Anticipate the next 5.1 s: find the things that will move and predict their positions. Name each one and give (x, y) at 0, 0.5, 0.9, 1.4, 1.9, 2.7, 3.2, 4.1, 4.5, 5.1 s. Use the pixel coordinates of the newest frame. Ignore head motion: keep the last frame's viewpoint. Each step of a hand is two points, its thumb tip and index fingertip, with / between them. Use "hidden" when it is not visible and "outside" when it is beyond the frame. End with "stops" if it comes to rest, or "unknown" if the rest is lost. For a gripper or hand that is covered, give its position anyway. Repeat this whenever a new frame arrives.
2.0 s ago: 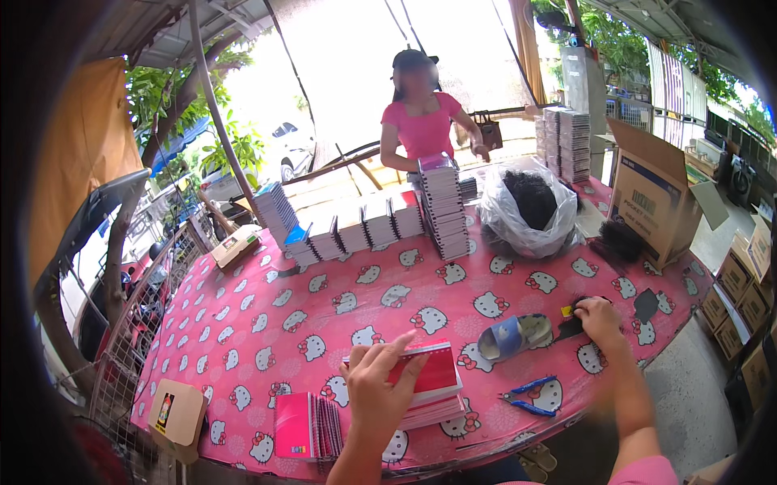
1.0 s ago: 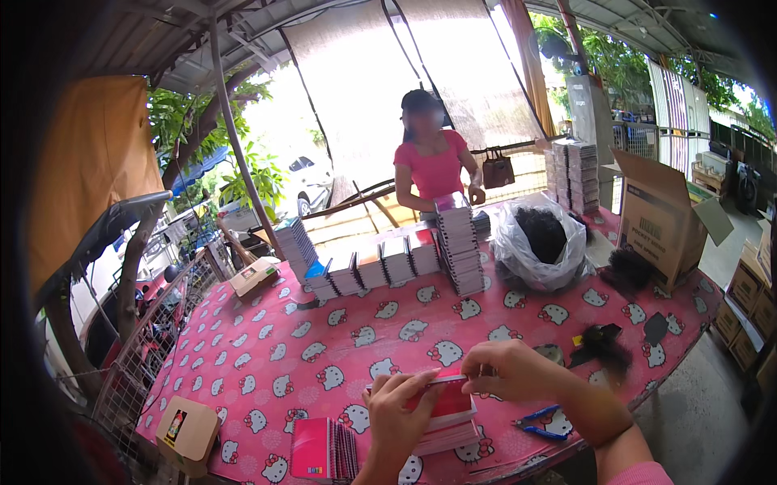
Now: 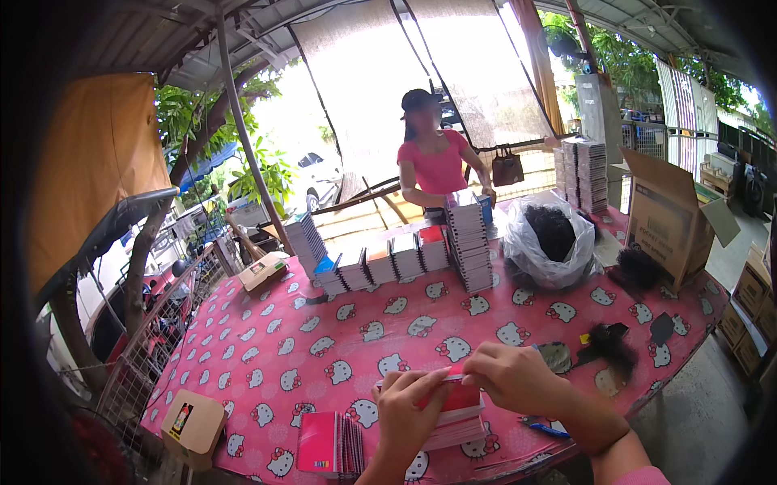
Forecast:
blue slide sandal: (549, 358) (528, 363) (522, 295) (505, 324) (435, 332) (508, 367) stops
blue-handled cutting pliers: (545, 426) (545, 426) (545, 426) (545, 426) (545, 426) (540, 417) (481, 433) (539, 428) stops
pink notebook: (447, 395) (445, 388) (446, 388) (447, 389) (439, 388) (435, 385) (435, 389) (322, 447) (316, 441) (316, 441)
pink notebook: hidden hidden hidden hidden hidden (404, 386) (404, 386) (435, 387) (448, 376) (442, 390)
black spiral coil: (471, 377) (496, 372) (517, 367) (489, 369) (459, 367) (457, 384) (460, 386) hidden hidden hidden
left hand: (449, 386)/(447, 369) (449, 386)/(443, 370) (455, 384)/(441, 371) (458, 378)/(436, 358) (406, 384)/(392, 367) (449, 418)/(436, 413) (443, 425)/(438, 422) (348, 424)/(336, 397) (361, 415)/(325, 381) (419, 387)/(408, 362)
right hand: (463, 384)/(472, 371) (534, 381)/(537, 349) (518, 327)/(508, 295) (498, 340)/(485, 321) (459, 335)/(440, 312) (539, 438)/(544, 409) (484, 451)/(482, 424) (462, 375)/(470, 372) (478, 374)/(482, 357) (450, 398)/(456, 371)

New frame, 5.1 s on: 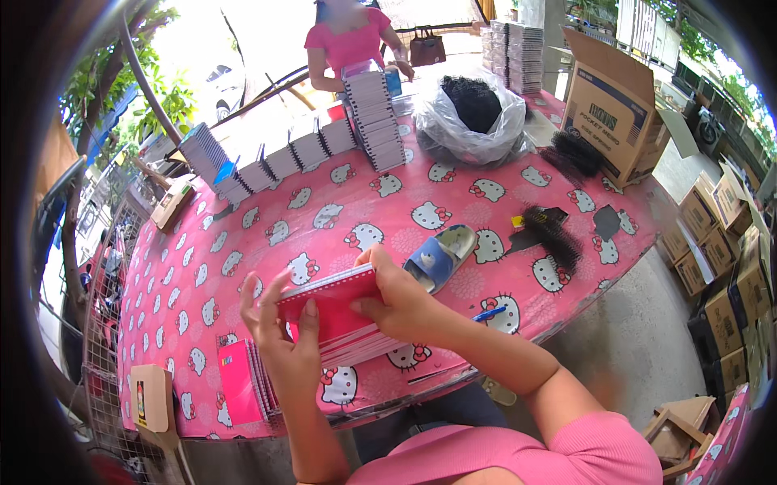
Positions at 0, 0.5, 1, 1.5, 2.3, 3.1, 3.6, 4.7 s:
blue slide sandal: (438, 258) (438, 258) (438, 258) (438, 258) (438, 258) (365, 221) (328, 205) (429, 261)
black spiral coil: hidden (550, 223) (407, 257) (403, 260) (428, 258) (391, 254) (351, 263) (366, 288)
left hand: (309, 301)/(289, 272) (344, 281)/(334, 266) (347, 284)/(334, 272) (355, 285)/(338, 274) (355, 293)/(330, 270) (353, 282)/(319, 263) (303, 289)/(280, 271) (373, 328)/(355, 321)
right hand: (355, 307)/(356, 271) (537, 237)/(541, 225) (414, 263)/(391, 241) (391, 270)/(384, 254) (408, 231)/(399, 206) (401, 227)/(380, 205) (365, 223)/(340, 204) (456, 349)/(478, 291)

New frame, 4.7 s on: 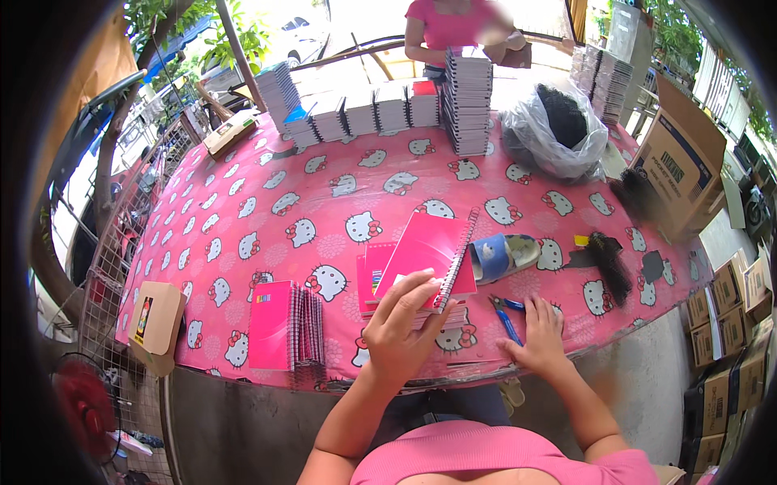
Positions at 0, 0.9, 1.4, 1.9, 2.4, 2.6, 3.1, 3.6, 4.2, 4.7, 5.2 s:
blue-handled cutting pliers: (505, 314) (481, 331) (537, 316) stops
pink notebook: (427, 257) (417, 264) (274, 325) (275, 321) (268, 318) stops
pink notebook: (379, 267) (379, 267) (379, 267) (379, 267) (379, 267) (460, 266) (420, 266) (421, 267) (424, 270) stops
black spiral coil: (458, 259) (433, 259) (252, 320) (254, 323) (243, 321) hidden hidden hidden hidden hidden hidden
black spiral coil: hidden hidden hidden hidden hidden hidden hidden (604, 245) (489, 250) (480, 246) (514, 257)
left hand: (449, 301)/(438, 289) (396, 303)/(386, 309) (236, 351)/(238, 337) (237, 353)/(253, 338) (186, 379)/(176, 346) (262, 329)/(221, 286) (428, 259)/(419, 232) (432, 250)/(428, 235) (432, 259)/(430, 238) (432, 259)/(423, 240) (441, 263)/(426, 239)
right hand: (496, 346)/(531, 297) (475, 343)/(468, 321) (302, 349)/(298, 322) (288, 258)/(284, 273) (437, 236)/(464, 197) (486, 252)/(500, 228) (437, 275)/(460, 233) (597, 246)/(595, 236) (488, 260)/(471, 241) (464, 248)/(467, 229) (518, 223)/(520, 195)

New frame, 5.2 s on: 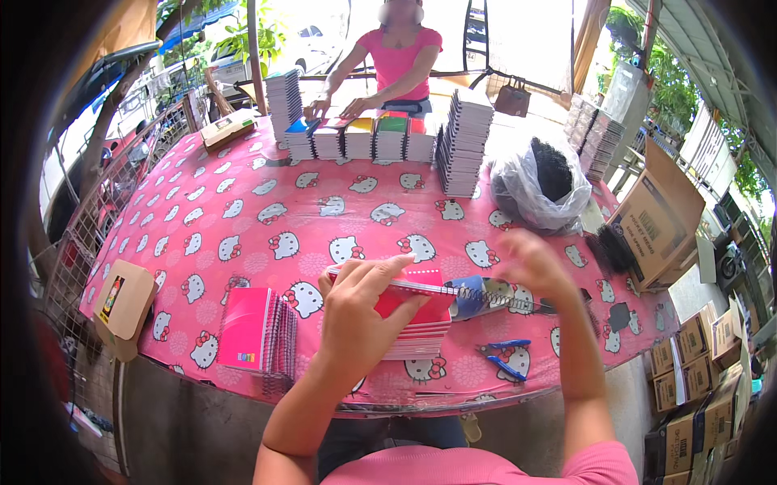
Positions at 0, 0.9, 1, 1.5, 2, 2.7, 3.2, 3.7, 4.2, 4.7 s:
blue slide sandal: (478, 296) (516, 213) (441, 233) (426, 223) (475, 286) stops
blue-handled cutting pliers: (503, 356) (503, 356) (503, 356) (503, 356) (503, 356) (437, 371) (512, 354) stops
pink notebook: (410, 301) (415, 293) (408, 294) (406, 295) (389, 291) (400, 299) (210, 346) (248, 335) (253, 322) (253, 322)
pink notebook: hidden hidden hidden hidden (358, 293) (358, 293) (358, 293) (407, 298) (404, 278) (417, 292)
black spiral coil: (492, 297) (467, 277) (447, 280) (421, 268) (423, 290) (433, 299) (219, 340) hidden hidden hidden
left hand: (424, 296)/(413, 272) (415, 281)/(394, 236) (398, 273)/(373, 236) (362, 282)/(353, 254) (420, 333)/(413, 319) (416, 338)/(413, 333) (212, 263)/(219, 229) (294, 291)/(266, 245) (383, 292)/(370, 246) (389, 294)/(374, 252)
right hand: (494, 267)/(499, 241) (476, 246)/(467, 217) (463, 255)/(445, 216) (451, 238)/(450, 205) (492, 359)/(499, 325) (452, 365)/(431, 365) (480, 295)/(483, 286) (440, 291)/(448, 281) (423, 301)/(433, 271) (441, 296)/(454, 263)

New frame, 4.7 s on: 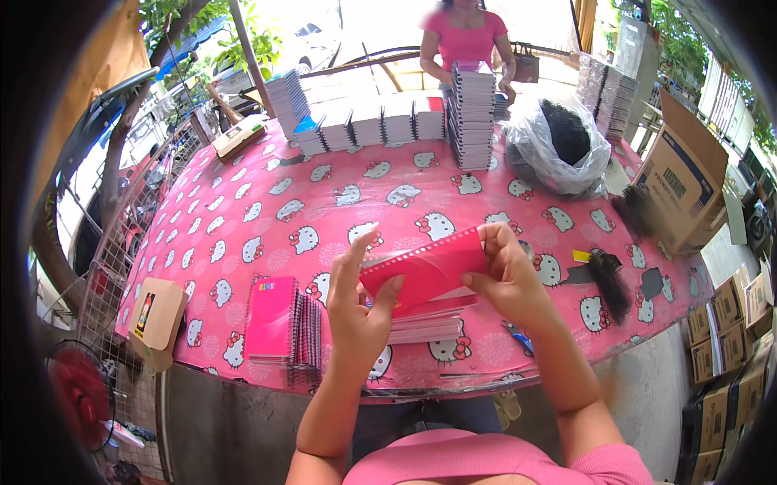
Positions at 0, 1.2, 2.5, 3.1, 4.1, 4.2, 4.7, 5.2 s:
blue slide sandal: (491, 260) (491, 260) (491, 260) (491, 260) (486, 228) (550, 188) (532, 204) (435, 216)
pink notebook: (425, 272) (440, 282) (437, 286) (436, 284) (440, 283) (435, 282) (435, 286) (429, 288)
black spiral coil: hidden hidden (502, 268) (497, 270) (519, 265) (496, 263) (472, 260) (454, 271)
left hand: (401, 276)/(380, 235) (443, 269)/(434, 260) (438, 276)/(431, 259) (443, 278)/(432, 260) (447, 274)/(424, 256) (452, 275)/(426, 259) (429, 268)/(398, 232) (391, 282)/(375, 253)
right hand: (455, 273)/(467, 237) (595, 281)/(610, 273) (498, 277)/(494, 251) (483, 274)/(481, 258) (500, 248)/(510, 225) (515, 208)/(514, 187) (495, 230)/(484, 206) (467, 219)/(460, 197)

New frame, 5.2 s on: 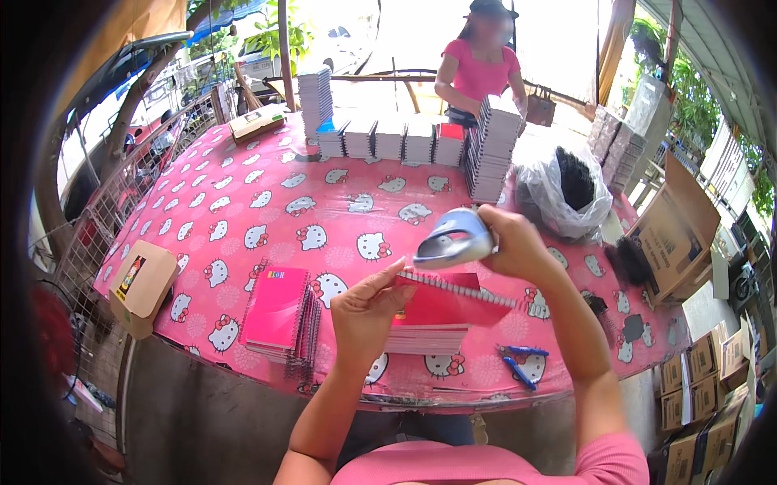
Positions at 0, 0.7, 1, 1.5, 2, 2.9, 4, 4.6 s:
blue slide sandal: (455, 239) (509, 298) stops
blue-handled cutting pliers: (520, 361) (518, 360) (479, 351) (523, 344) (527, 356) stops
pink notebook: (449, 302) (440, 288) (440, 291) (310, 285) (275, 306) stops
black spiral coil: (467, 291) (460, 293) (457, 301) (281, 262) (255, 290) (255, 306) hidden hidden
left hand: (411, 292)/(399, 262) (444, 325)/(431, 314) (439, 334)/(437, 328) (258, 294)/(249, 310) (239, 321)/(240, 309) (197, 312)/(244, 297) (407, 299)/(400, 249) (447, 280)/(437, 267)
right hand: (483, 247)/(481, 226) (510, 373)/(522, 351) (470, 370)/(481, 331) (518, 358)/(529, 335) (287, 336)/(308, 285) (325, 300)/(331, 278) (439, 303)/(471, 274) (558, 333)/(564, 324)

